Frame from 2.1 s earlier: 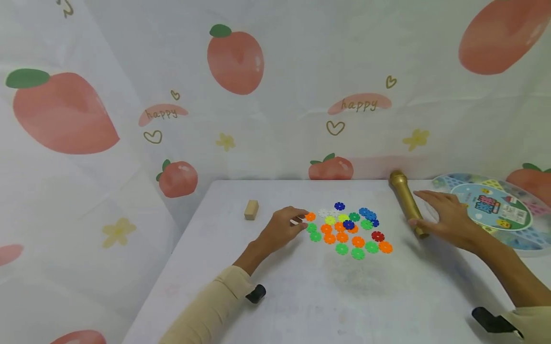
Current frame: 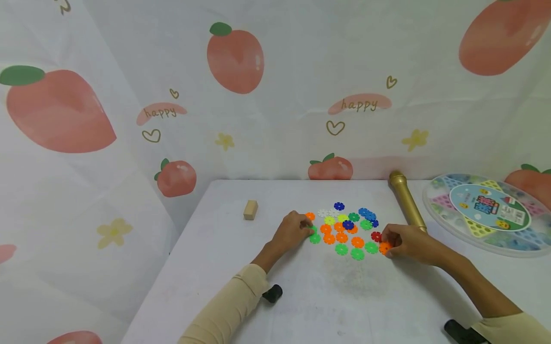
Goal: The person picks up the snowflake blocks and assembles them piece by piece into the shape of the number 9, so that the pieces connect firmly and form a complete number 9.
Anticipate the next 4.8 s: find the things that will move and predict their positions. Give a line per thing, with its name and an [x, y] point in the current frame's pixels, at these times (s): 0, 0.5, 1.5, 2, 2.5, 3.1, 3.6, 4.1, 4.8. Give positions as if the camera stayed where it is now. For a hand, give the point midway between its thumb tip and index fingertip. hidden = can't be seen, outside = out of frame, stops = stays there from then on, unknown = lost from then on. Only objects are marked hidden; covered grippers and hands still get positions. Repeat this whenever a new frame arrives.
light green snowflake block: [312, 230] [312, 230] [325, 236] [332, 235] [330, 234] [332, 236] [333, 237] [336, 241] hidden
orange snowflake block: [385, 247] [385, 248] [352, 235] [343, 230] [341, 231] [339, 233] stops
left hand: [311, 232] [311, 232] [324, 233] [331, 232] [328, 232] [329, 233] [331, 234] [335, 238] [337, 237]
right hand: [383, 253] [382, 253] [350, 238] [343, 232] [341, 234] [339, 237] stops

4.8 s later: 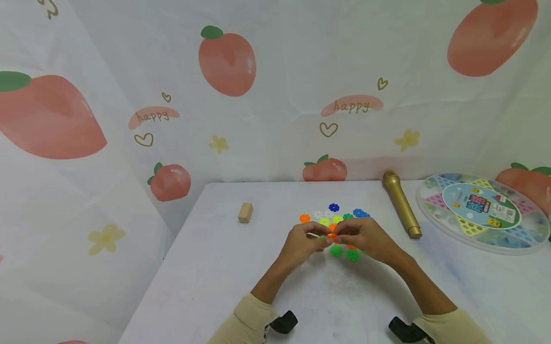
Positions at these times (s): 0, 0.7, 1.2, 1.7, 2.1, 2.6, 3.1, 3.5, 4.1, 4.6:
red snowflake block: hidden [371, 237] [370, 237] [371, 238] [367, 238] [367, 235] [352, 232] [346, 233] stops
right hand: [333, 241] [361, 226] [365, 234] [369, 240] [366, 242] [367, 239] [351, 234] [344, 234] stops

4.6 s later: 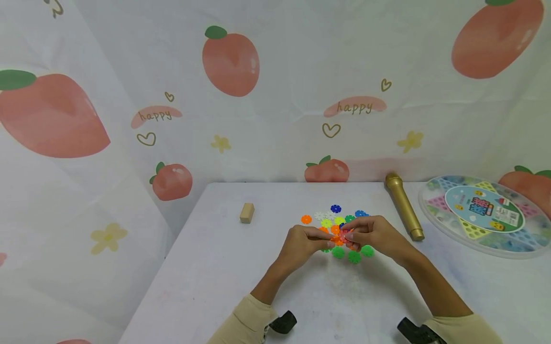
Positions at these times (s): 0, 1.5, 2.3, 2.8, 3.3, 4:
light green snowflake block: [326, 248] [330, 255] [325, 260] stops
orange snowflake block: [336, 240] [335, 244] [332, 250] [328, 249] stops
red snowflake block: [344, 236] [339, 238] [336, 243] [331, 241] stops
right hand: [344, 235] [339, 237] [339, 243] [351, 240] [362, 246] [366, 253]

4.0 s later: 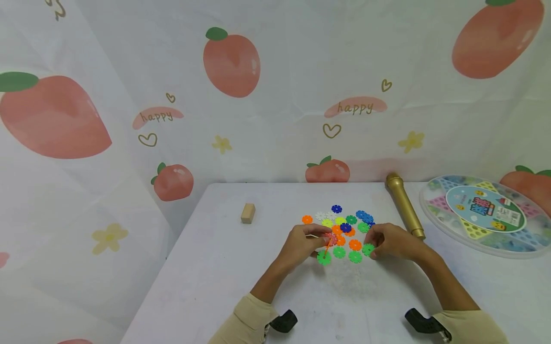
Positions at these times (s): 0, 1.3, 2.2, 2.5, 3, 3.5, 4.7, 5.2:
light green snowflake block: [368, 249] [348, 240] [343, 240] [341, 242] [340, 243] [340, 244] [339, 239] [336, 241]
right hand: [367, 253] [346, 243] [343, 243] stops

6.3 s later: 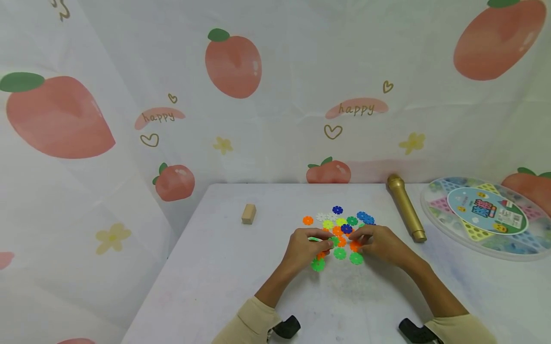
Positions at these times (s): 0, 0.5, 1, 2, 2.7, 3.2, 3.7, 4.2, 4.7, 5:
light green snowflake block: [319, 265] [319, 264] [320, 265] [321, 267] [320, 268] [320, 268] [319, 268] [319, 268] [322, 270] [328, 272]
orange snowflake block: [356, 247] [361, 246] [355, 244] [348, 241] [346, 242] [344, 243] [342, 243] [342, 243] [341, 242] [340, 237]
right hand: [352, 248] [357, 252] [354, 245] [347, 240] [344, 241] [344, 242] [342, 242] [340, 242] stops

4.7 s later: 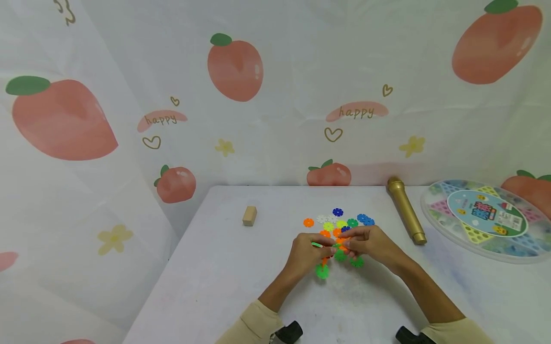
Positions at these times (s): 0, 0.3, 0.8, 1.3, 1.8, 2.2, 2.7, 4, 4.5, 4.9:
light green snowflake block: [323, 271] [328, 274] [338, 280] [341, 288] [342, 284] [342, 284] [343, 285] [336, 287] stops
orange snowflake block: [325, 262] [328, 262] [336, 268] [336, 278] [335, 273] [336, 272] [338, 275] [333, 277] stops
light green snowflake block: [337, 246] [334, 245] [334, 251] stops
light green snowflake block: [357, 262] [357, 262] [357, 262] [357, 262] [357, 262] [357, 262] [356, 260] [349, 246] stops
right hand: [342, 242] [341, 239] [341, 240] [337, 248] [343, 249] [351, 255] [355, 264] [348, 253] stops

